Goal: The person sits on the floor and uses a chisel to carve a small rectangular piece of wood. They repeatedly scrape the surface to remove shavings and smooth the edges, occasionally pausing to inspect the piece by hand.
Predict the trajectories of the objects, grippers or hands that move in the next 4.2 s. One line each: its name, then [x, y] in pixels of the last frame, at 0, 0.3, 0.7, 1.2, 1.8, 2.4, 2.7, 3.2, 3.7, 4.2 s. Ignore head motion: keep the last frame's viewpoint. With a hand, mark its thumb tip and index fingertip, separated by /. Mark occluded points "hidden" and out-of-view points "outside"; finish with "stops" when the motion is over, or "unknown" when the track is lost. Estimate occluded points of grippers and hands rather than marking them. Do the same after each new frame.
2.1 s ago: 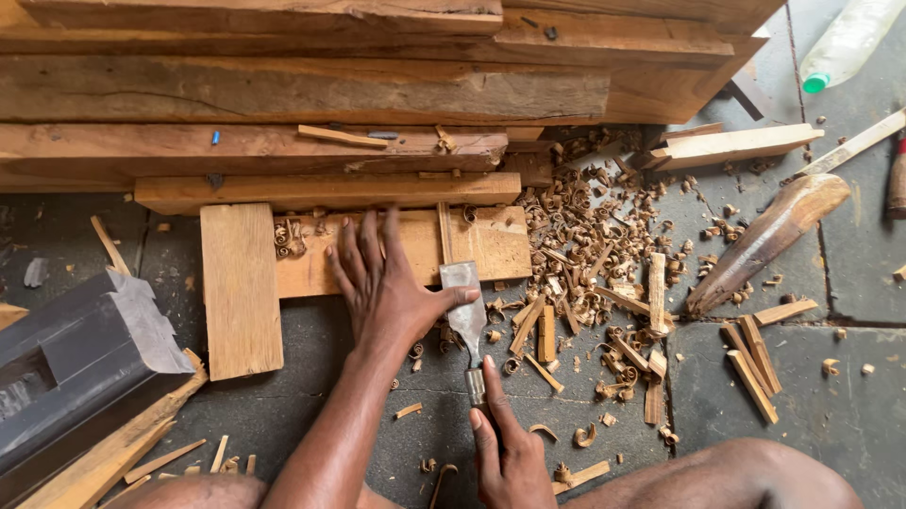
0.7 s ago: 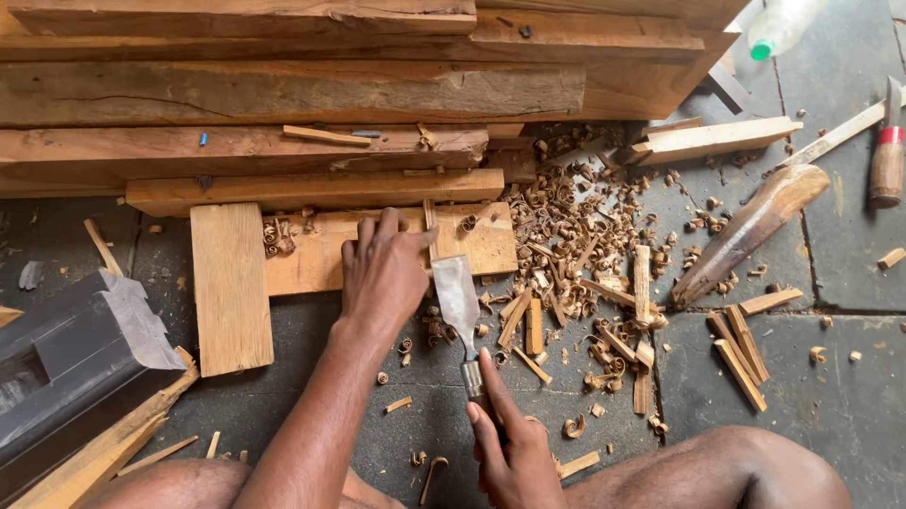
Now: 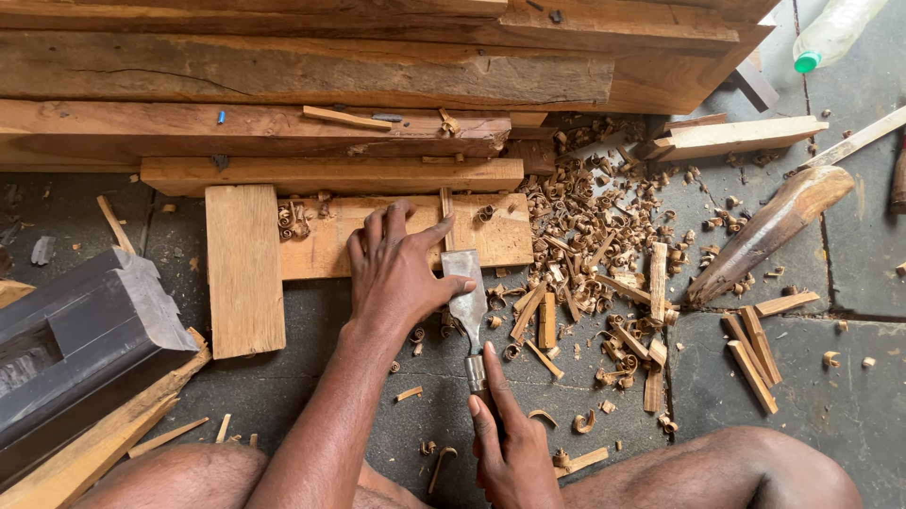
wide steel chisel with dark wooden handle: [474, 346] [476, 347] [474, 328] [458, 276] [488, 344] [480, 340] [481, 337] [470, 318] [467, 286] [506, 344]
left hand: [471, 298]/[445, 227] [473, 294]/[416, 192] [478, 270]/[398, 191] [461, 217]/[372, 169] [422, 250]/[452, 226] [451, 259]/[451, 226] [478, 290]/[411, 182] [470, 256]/[381, 197] [448, 236]/[386, 196] [455, 220]/[448, 198]
right hand: [468, 399]/[491, 343] [476, 400]/[493, 341] [473, 384]/[490, 326] [448, 323]/[470, 271] [487, 401]/[504, 344] [479, 397]/[496, 337] [479, 387]/[497, 329] [471, 368]/[485, 312] [463, 328]/[485, 278] [500, 404]/[523, 342]

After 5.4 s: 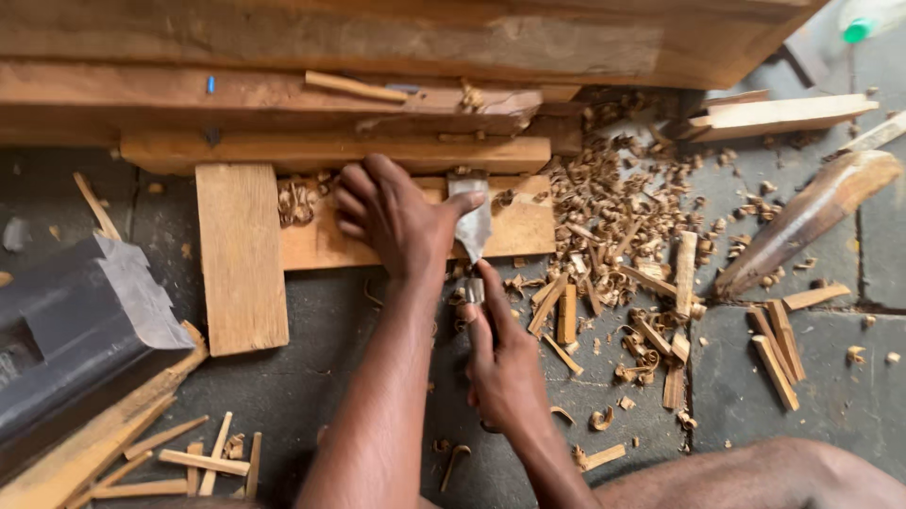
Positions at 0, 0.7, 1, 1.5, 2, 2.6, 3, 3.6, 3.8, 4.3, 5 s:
wide steel chisel with dark wooden handle: [474, 266] [554, 324] [545, 309] [526, 325] [504, 336] [489, 298] [492, 268] [524, 336] [503, 336] [502, 338] [493, 290]
small thin wooden peg: hidden [459, 188] [468, 205] [469, 203] [470, 202] [474, 189] [472, 194] [470, 201] [473, 199] [472, 198] [478, 187]
left hand: [479, 198]/[379, 165] [485, 204]/[448, 178] [475, 207]/[465, 198] [465, 205]/[459, 199] [474, 208]/[455, 194] [482, 234]/[396, 174] [474, 200]/[381, 136] [432, 233]/[469, 211] [424, 242]/[471, 211] [453, 259]/[474, 206] [499, 225]/[404, 161]
right hand: [464, 314]/[485, 265] [539, 383]/[569, 326] [536, 376]/[564, 315] [523, 394]/[542, 322] [500, 395]/[523, 329] [484, 354]/[502, 291] [474, 303]/[507, 252] [519, 403]/[542, 333] [500, 403]/[518, 330] [500, 402]/[517, 332] [490, 345]/[508, 290]

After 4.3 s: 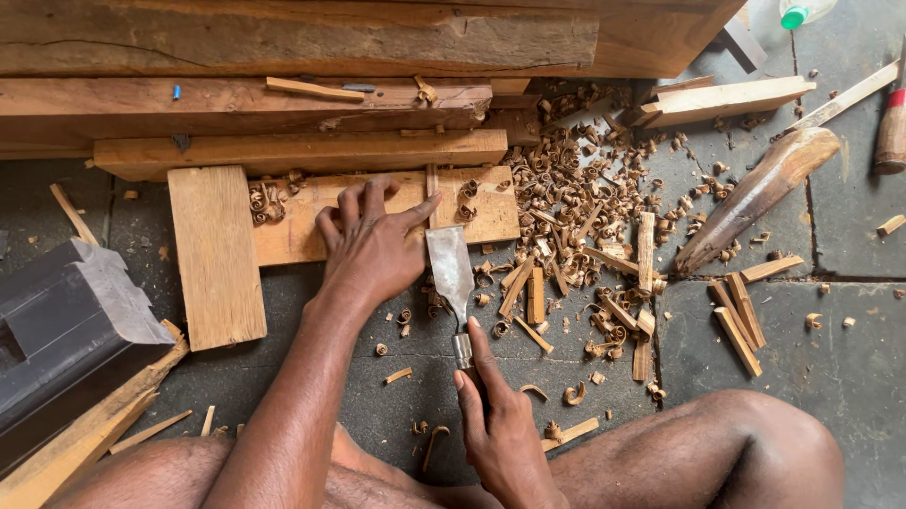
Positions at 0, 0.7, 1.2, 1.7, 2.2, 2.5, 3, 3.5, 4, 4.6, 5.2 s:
wide steel chisel with dark wooden handle: [462, 322] [454, 280] [439, 253] [483, 308] [464, 290] [455, 266] [447, 249] [511, 305] [493, 312] [475, 317] [472, 310]
left hand: [418, 253]/[435, 204] [460, 221]/[368, 165] [432, 201]/[365, 158] [427, 191]/[440, 180] [458, 246]/[388, 164] [455, 219]/[375, 170] [446, 192]/[359, 144] [447, 204]/[424, 180] [448, 204]/[434, 203] [449, 199]/[436, 204] [474, 269]/[405, 185]
right hand: [460, 380]/[475, 316] [452, 330]/[469, 279] [433, 298]/[454, 250] [477, 365]/[500, 308] [464, 341]/[480, 285] [451, 313]/[468, 263] [440, 286]/[460, 236] [502, 365]/[528, 308] [492, 372]/[510, 309] [475, 377]/[493, 313] [474, 363]/[489, 309]

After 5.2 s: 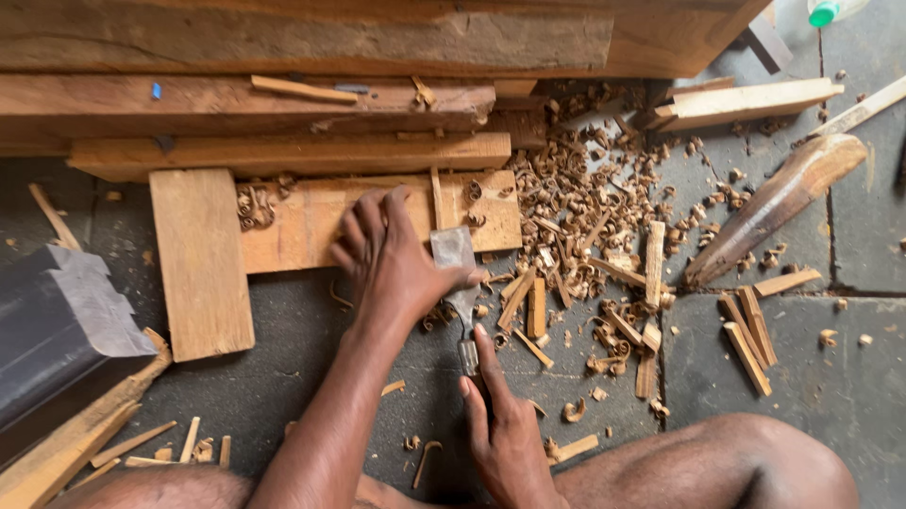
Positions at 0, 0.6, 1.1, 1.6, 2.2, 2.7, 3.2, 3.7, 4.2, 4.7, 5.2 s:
wide steel chisel with dark wooden handle: [466, 328] [449, 259] [493, 329] [470, 332] [468, 335] [459, 295] [525, 281] [501, 318] [492, 321] [481, 321] [473, 326]
left hand: [469, 283]/[398, 192] [459, 204]/[378, 175] [387, 258]/[439, 217] [397, 234]/[436, 204] [464, 286]/[385, 168] [454, 240]/[374, 179] [407, 241]/[364, 183] [419, 185]/[415, 166] [428, 217]/[414, 203] [433, 206]/[424, 206] [434, 206]/[422, 189]
right hand: [466, 386]/[483, 327] [441, 303]/[465, 247] [486, 396]/[516, 330] [471, 394]/[486, 329] [467, 391]/[483, 326] [456, 345]/[471, 293] [499, 331]/[536, 279] [498, 378]/[518, 324] [488, 382]/[510, 321] [481, 377]/[498, 316] [466, 384]/[490, 312]

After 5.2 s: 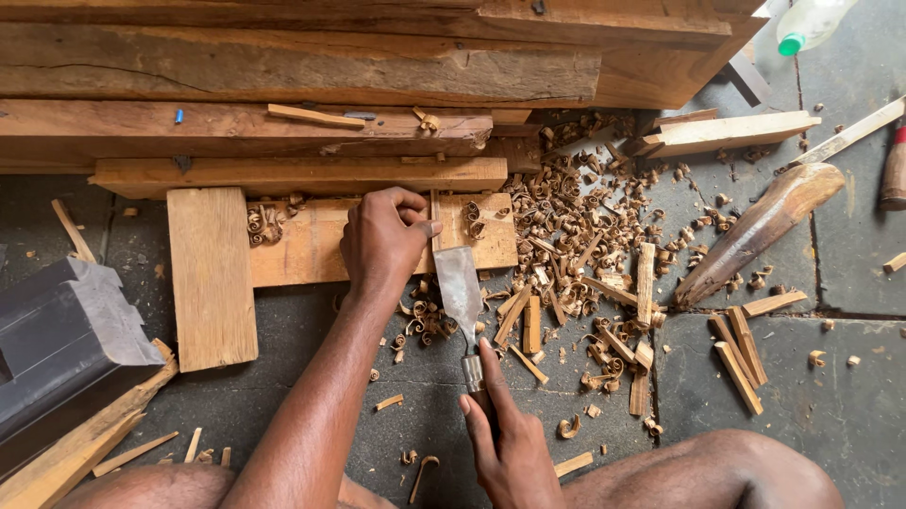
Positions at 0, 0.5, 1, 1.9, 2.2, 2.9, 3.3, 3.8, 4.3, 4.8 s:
wide steel chisel with dark wooden handle: [470, 344] [457, 309] [532, 322] [507, 321] [475, 350] [448, 339] [443, 318] [429, 288] [507, 335] [491, 333]
small thin wooden peg: [435, 222] [434, 210] [427, 211] [414, 213] [421, 226] [429, 215] [429, 215] [427, 218] [424, 222] [430, 228]
left hand: [432, 228]/[421, 212] [454, 252]/[362, 192] [506, 293]/[454, 257] [430, 229]/[399, 202] [424, 222]/[408, 224] [457, 288]/[379, 199] [454, 260]/[372, 206] [428, 217]/[353, 196] [436, 229]/[423, 211] [429, 229]/[421, 230]
right hand: [464, 400]/[487, 330] [453, 362]/[474, 304] [443, 310]/[469, 271] [485, 397]/[517, 349] [470, 413]/[492, 342] [441, 392]/[465, 334] [435, 366]/[457, 316] [422, 333]/[455, 279] [496, 393]/[522, 338] [487, 390]/[509, 328]

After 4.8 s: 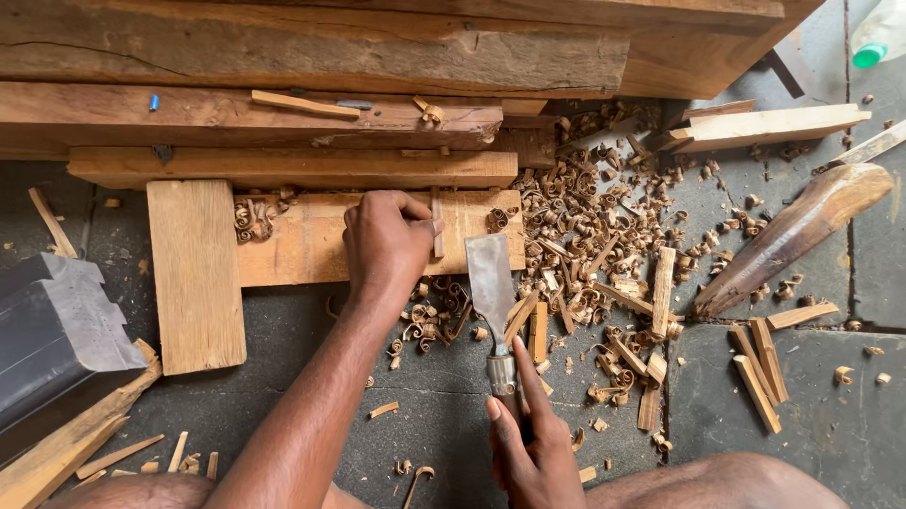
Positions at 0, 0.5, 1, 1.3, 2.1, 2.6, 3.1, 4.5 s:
wide steel chisel with dark wooden handle: [500, 341] [474, 357] [467, 330] [448, 282] [536, 354] [502, 353] [495, 353] [459, 308]
small thin wooden peg: [437, 223] [438, 225] [439, 217] [434, 218] [421, 221] [433, 227] [437, 224] [440, 201]
left hand: [436, 224]/[428, 225] [441, 232]/[412, 215] [469, 264]/[395, 208] [453, 210]/[384, 197] [425, 224]/[420, 222] [435, 219]/[423, 222] [439, 214]/[426, 219] [464, 239]/[372, 187]
right hand: [493, 404]/[520, 336] [472, 420]/[491, 349] [462, 388]/[482, 334] [436, 326]/[463, 270] [522, 416]/[554, 354] [490, 421]/[529, 351] [484, 421]/[524, 353] [456, 346]/[481, 293]

